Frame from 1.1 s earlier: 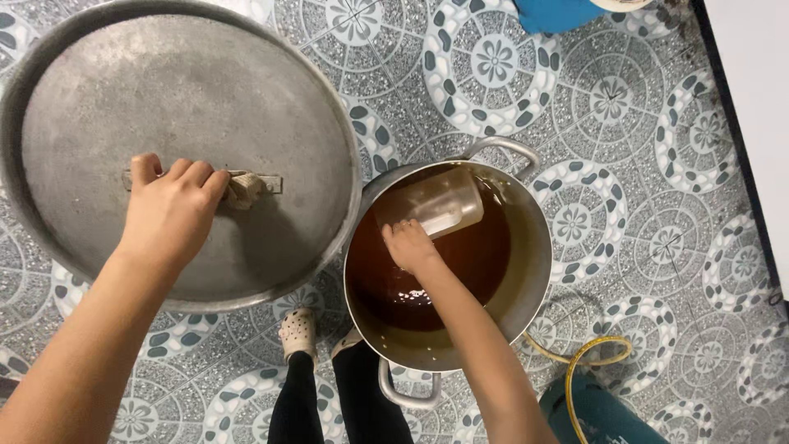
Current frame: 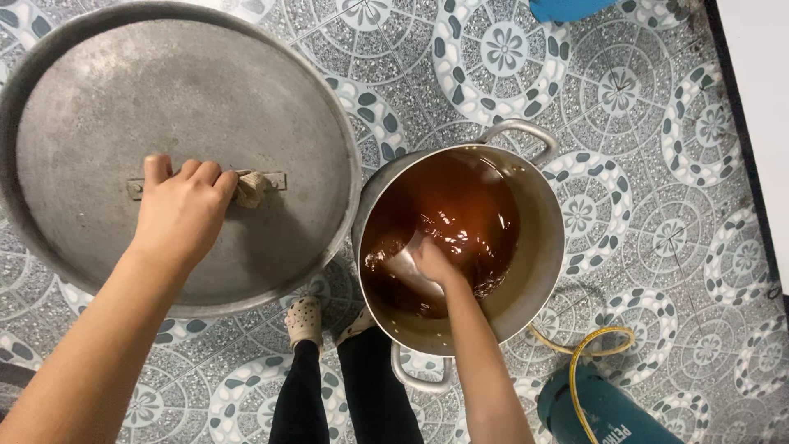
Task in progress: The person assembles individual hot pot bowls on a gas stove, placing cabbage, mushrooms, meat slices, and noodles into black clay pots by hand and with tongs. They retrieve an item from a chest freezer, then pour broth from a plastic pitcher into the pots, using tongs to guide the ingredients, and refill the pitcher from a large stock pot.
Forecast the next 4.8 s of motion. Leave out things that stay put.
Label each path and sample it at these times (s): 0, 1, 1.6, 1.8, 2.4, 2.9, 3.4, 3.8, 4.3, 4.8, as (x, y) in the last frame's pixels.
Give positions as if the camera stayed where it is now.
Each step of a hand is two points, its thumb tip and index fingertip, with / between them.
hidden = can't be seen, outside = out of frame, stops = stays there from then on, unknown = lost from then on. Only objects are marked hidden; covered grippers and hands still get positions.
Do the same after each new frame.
large round metal pot lid: (180, 163) (178, 189) (179, 196) (179, 195) (171, 195) (178, 195) (170, 194) (178, 197) (197, 189) (284, 199)
translucent plastic pitcher: (417, 269) (457, 198) (463, 242) (455, 266) (400, 269) (466, 261) (443, 247) (418, 227) (439, 252) (517, 279)
left hand: (213, 194)/(218, 191) (218, 214)/(225, 208) (212, 219)/(218, 217) (214, 219)/(219, 216) (214, 217)/(219, 216) (218, 216)/(224, 214) (213, 213)/(219, 210) (205, 214)/(219, 208) (232, 212)/(238, 196) (307, 215)/(314, 192)
right hand: (413, 250)/(421, 251) (416, 240)/(416, 230) (431, 273)/(427, 261) (418, 280)/(416, 266) (390, 243)/(398, 247) (411, 247)/(419, 246) (398, 265)/(404, 252) (423, 245)/(428, 243) (459, 282)/(461, 292) (540, 339)/(541, 352)

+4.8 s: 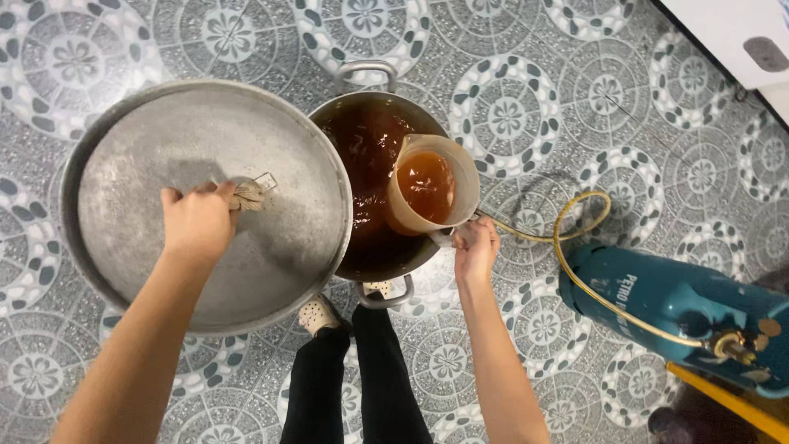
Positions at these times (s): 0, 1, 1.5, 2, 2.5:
large round metal pot lid: (207, 207) (317, 201) (355, 199) (368, 193) (368, 193)
translucent plastic pitcher: (432, 185) (498, 249) (514, 260) (488, 223) (228, 114)
left hand: (233, 213)/(229, 193) (330, 202)/(330, 185) (368, 204)/(368, 185) (374, 187)/(368, 172) (14, 241)/(68, 226)
right hand: (473, 223)/(477, 232) (550, 294)/(547, 304) (581, 303)/(575, 307) (555, 252)/(556, 254) (326, 107)/(329, 116)

